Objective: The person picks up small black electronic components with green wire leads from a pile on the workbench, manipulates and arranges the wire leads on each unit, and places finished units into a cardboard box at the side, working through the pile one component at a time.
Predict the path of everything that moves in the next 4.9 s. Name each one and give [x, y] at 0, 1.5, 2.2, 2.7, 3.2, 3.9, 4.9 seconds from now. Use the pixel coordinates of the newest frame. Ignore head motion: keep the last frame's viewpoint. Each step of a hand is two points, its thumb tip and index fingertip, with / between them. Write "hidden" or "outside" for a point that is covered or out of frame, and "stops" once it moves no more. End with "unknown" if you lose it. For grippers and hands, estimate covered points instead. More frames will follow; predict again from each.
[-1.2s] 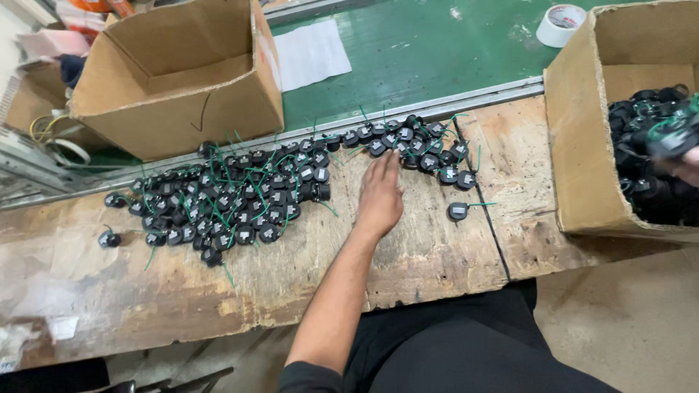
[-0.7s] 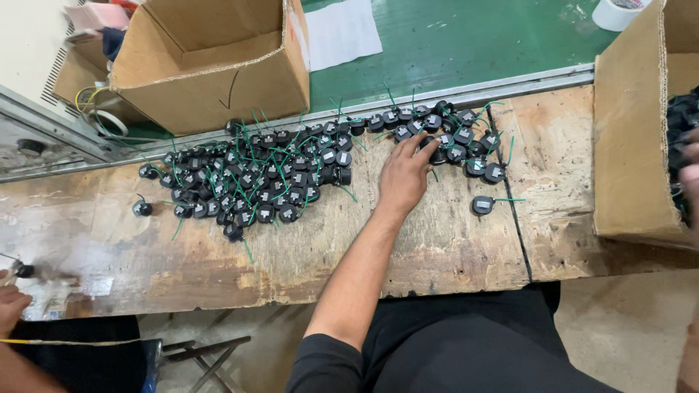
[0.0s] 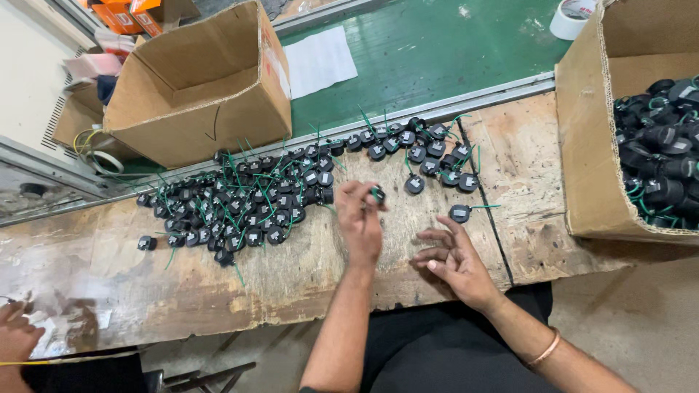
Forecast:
black component with green wire lead: [376, 196] [412, 272] [365, 310] [366, 292] [360, 294] [357, 297] [349, 296]
large pile of black components with green leads: [246, 204] [247, 206] [325, 199] [405, 198] [396, 198] stops
small cluster of black components with green leads: hidden hidden [154, 212] [154, 212] [154, 212] [154, 212] [199, 201]
small cluster of black components with green leads: hidden hidden [224, 179] [224, 179] [222, 174] [312, 220] [301, 222]
left hand: [379, 195]/[382, 184] [226, 206]/[200, 196] [337, 226]/[301, 201] [388, 209]/[376, 183] [212, 149]/[180, 139] [318, 225]/[310, 194] [212, 182]/[191, 158]
right hand: [431, 265]/[433, 225] [411, 285]/[409, 259] [375, 314]/[360, 300] [376, 297]/[364, 279] [370, 300]/[356, 280] [365, 302]/[352, 282] [358, 304]/[345, 282]

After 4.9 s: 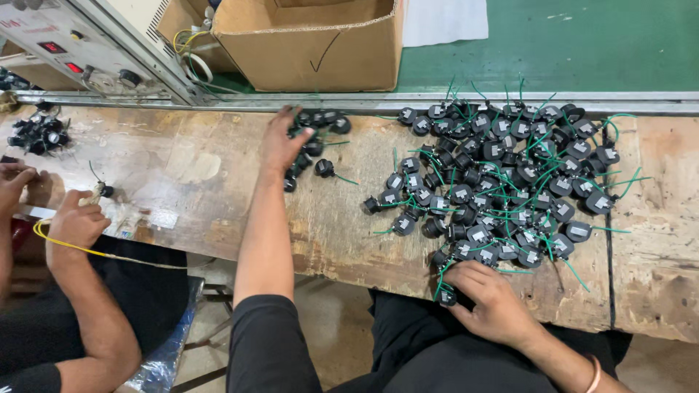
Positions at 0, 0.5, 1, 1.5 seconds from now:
black component with green wire lead: [447, 296] [458, 305] [511, 313] [516, 317]
small cluster of black components with green leads: [308, 142] [395, 192] [415, 197] [415, 197]
left hand: [323, 124]/[307, 91] [387, 162]/[377, 141] [402, 276]/[399, 258] [487, 297]/[496, 296]
right hand: [451, 305]/[445, 279] [461, 314]/[459, 287] [508, 329]/[492, 316] [502, 337]/[497, 290]

